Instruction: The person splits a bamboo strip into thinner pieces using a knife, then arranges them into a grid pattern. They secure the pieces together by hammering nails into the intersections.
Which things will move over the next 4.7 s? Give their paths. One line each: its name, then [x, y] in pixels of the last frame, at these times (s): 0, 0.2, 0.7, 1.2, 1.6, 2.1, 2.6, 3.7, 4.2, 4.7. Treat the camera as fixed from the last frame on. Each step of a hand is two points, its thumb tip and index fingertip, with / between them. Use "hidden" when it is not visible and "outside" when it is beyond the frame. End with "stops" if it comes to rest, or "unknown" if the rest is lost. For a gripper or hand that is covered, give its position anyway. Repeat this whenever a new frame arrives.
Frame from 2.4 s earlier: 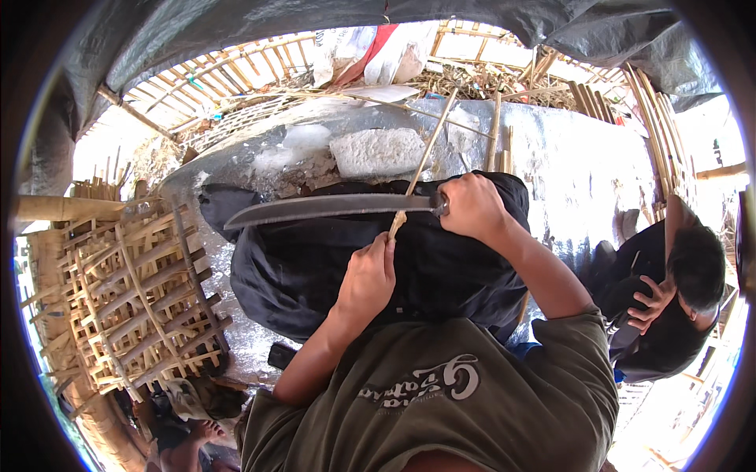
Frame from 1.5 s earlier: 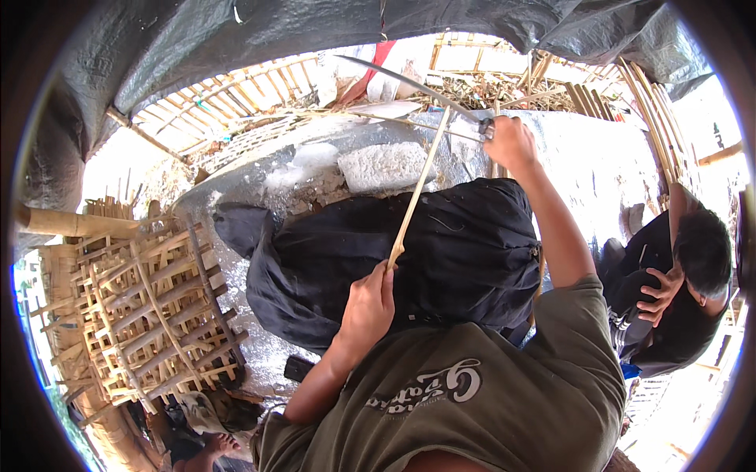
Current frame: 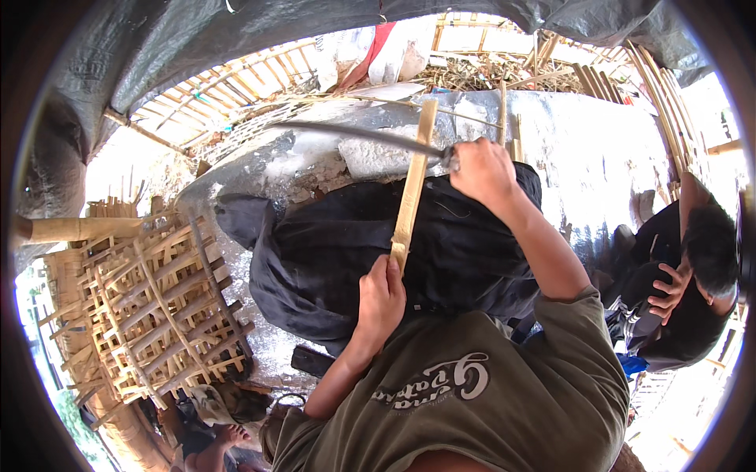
long dark machete knife: [372, 137] [336, 181] [393, 88] [318, 148] [361, 79] [485, 50] [315, 203] [331, 210] [375, 113] [330, 191]
flat bamboo strip: [402, 236] [394, 219] [399, 237] [377, 209] [375, 216] [356, 236] [377, 222] [382, 223] [372, 230] [388, 215]
left hand: [394, 258]/[393, 272] [387, 240]/[386, 253] [389, 256]/[384, 267] [369, 234]/[367, 246] [368, 239]/[367, 251] [345, 249]/[362, 264] [369, 233]/[382, 249] [373, 248]/[385, 265] [367, 249]/[379, 266] [379, 238]/[389, 256]
right hand: [454, 167]/[456, 161] [436, 193]/[439, 186] [469, 136]/[469, 130] [445, 154]/[438, 139] [465, 112]/[463, 104] [505, 107]/[516, 109] [409, 223]/[414, 219] [431, 202]/[434, 193] [449, 142]/[451, 134] [437, 184]/[434, 177]

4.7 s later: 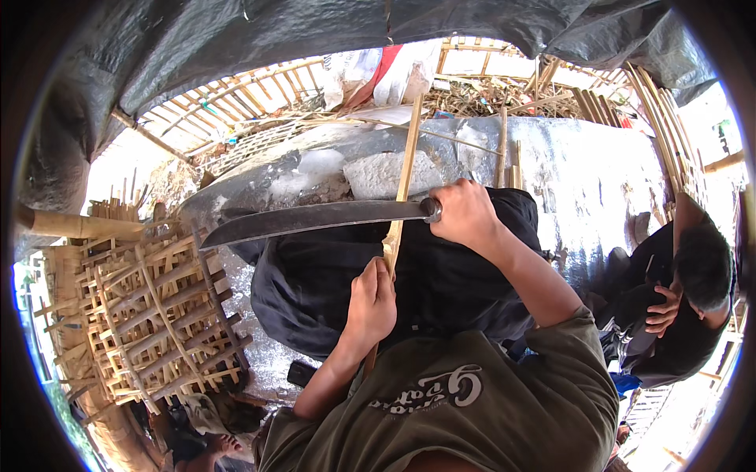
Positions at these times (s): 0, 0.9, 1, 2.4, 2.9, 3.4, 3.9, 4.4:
long dark machete knife: [337, 214] [489, 55] [485, 55] [444, 93] [464, 71] [376, 110] [344, 147] [332, 158]
flat bamboo strip: [392, 240] [361, 242] [362, 243] [442, 299] [357, 192] [381, 160] [387, 171] [384, 174]
left hand: [383, 261]/[391, 278] [353, 261]/[374, 273] [354, 261]/[376, 273] [426, 308]/[421, 314] [363, 205]/[361, 218] [387, 168]/[382, 179] [391, 178]/[387, 190] [382, 179]/[382, 196]
right hand: [439, 210]/[436, 204] [506, 121]/[516, 124] [505, 125]/[514, 127] [503, 154]/[507, 149] [462, 138]/[470, 147] [422, 147]/[432, 147] [416, 170]/[420, 165] [417, 168]/[419, 161]

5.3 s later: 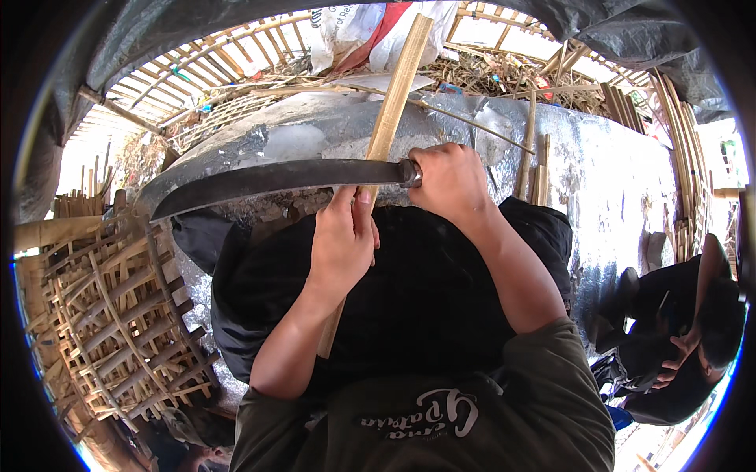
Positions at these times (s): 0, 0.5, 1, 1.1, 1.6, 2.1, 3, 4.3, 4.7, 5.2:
long dark machete knife: [298, 173] [304, 143] [297, 159] [310, 132] [322, 104] [336, 111] [413, 39] [489, 49] [424, 149] [301, 158]
flat bamboo strip: [369, 189] [371, 177] [370, 184] [373, 182] [377, 193] [385, 203] [395, 223] [362, 193] stops
left hand: [367, 188]/[374, 192] [368, 189]/[371, 206] [368, 198]/[365, 215] [369, 202]/[367, 218] [373, 211]/[369, 228] [380, 223]/[375, 242] [384, 246]/[376, 266] [361, 214]/[360, 229] [358, 203]/[355, 211] [369, 208]/[377, 205]
right hand: [417, 183]/[421, 170] [428, 158]/[428, 151] [417, 172]/[420, 161] [430, 156]/[432, 145] [443, 146]/[440, 138] [451, 155]/[444, 142] [480, 124]/[488, 122] [482, 115]/[492, 120] [415, 161]/[431, 164] [407, 187]/[414, 178]

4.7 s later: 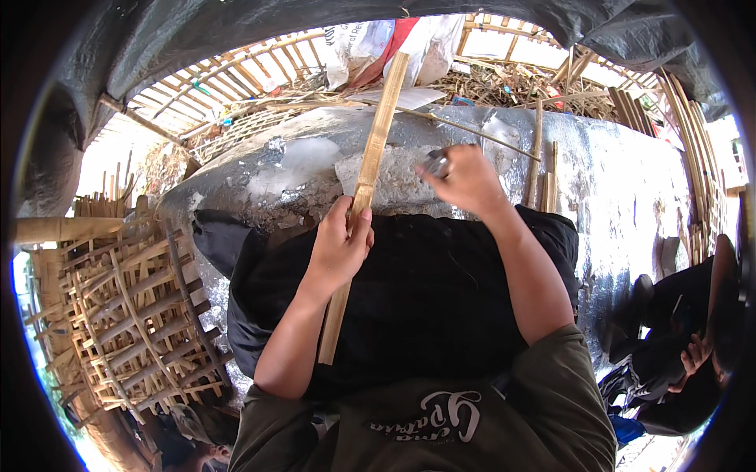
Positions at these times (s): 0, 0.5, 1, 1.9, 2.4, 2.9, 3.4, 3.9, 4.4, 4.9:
long dark machete knife: [430, 158] [315, 168] [298, 149] [340, 126] [364, 107] [374, 92] [382, 80] [378, 120] [442, 122] [494, 43]
flat bamboo strip: [364, 192] [367, 196] [380, 194] [378, 206] [383, 210] [387, 211] [388, 218] [399, 223] [407, 236] [392, 216]
left hand: [368, 209]/[365, 217] [377, 213]/[385, 211] [390, 219]/[391, 218] [376, 233]/[371, 230] [376, 236]/[372, 238] [378, 241]/[371, 242] [384, 245]/[377, 239] [388, 257]/[381, 248] [391, 269]/[387, 261] [387, 241]/[385, 239]
right hand: [421, 170]/[438, 172] [415, 195]/[421, 186] [408, 189]/[421, 188] [448, 169]/[446, 160] [447, 162]/[452, 156] [462, 151]/[466, 144] [468, 152]/[470, 143] [472, 152]/[475, 145] [488, 139]/[493, 131] [489, 124]/[499, 132]

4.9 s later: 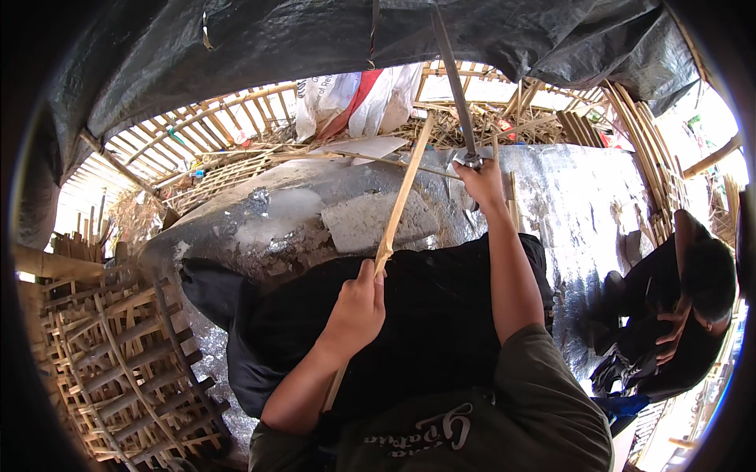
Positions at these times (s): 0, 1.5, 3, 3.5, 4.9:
long dark machete knife: [457, 92] [313, 215] [333, 185] [422, 109] [366, 157]
flat bamboo strip: [384, 253] [367, 236] [369, 239] [377, 249] [380, 255]
left hand: [382, 274]/[380, 273] [371, 254]/[371, 269] [370, 256]/[370, 272] [378, 266]/[378, 278] [379, 272]/[372, 288]
right hand: [456, 165]/[464, 171] [406, 230]/[407, 222] [420, 210]/[424, 199] [463, 178]/[470, 176] [441, 195]/[446, 188]

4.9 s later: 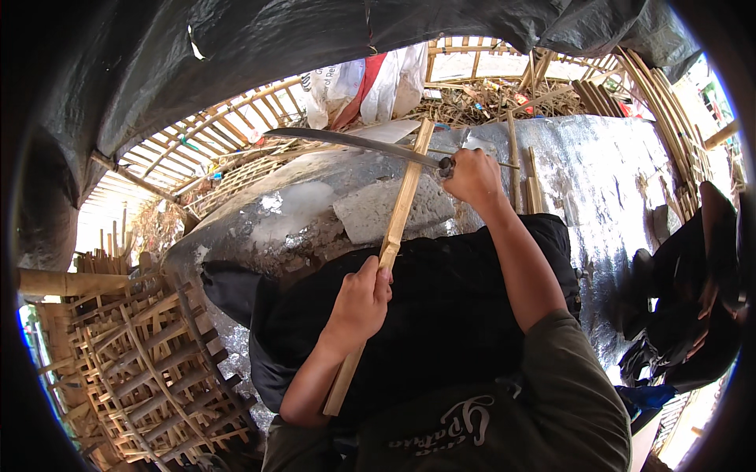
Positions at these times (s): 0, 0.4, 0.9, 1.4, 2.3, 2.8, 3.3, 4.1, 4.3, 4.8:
long dark machete knife: [372, 145] [401, 118] [451, 79] [332, 183] [487, 91] [417, 127] [347, 158] [394, 125] [432, 101] [477, 79]
flat bamboo strip: [390, 247] [397, 254] [377, 245] [378, 239] [388, 247] [389, 244] [381, 247] [397, 265] [405, 263] [352, 233]
left hand: [389, 265]/[384, 281] [393, 274]/[390, 292] [379, 259]/[383, 276] [387, 255]/[382, 272] [392, 265]/[396, 280] [401, 265]/[393, 275] [387, 264]/[384, 282] [397, 279]/[391, 297] [406, 277]/[400, 293] [355, 245]/[371, 247]
right hand: [454, 177]/[458, 169] [474, 160]/[481, 153] [477, 146]/[489, 149] [419, 200]/[423, 191] [496, 145]/[513, 149] [437, 160]/[450, 161] [439, 185]/[445, 177] [465, 172]/[470, 165] [480, 157]/[489, 153] [464, 134]/[474, 153]

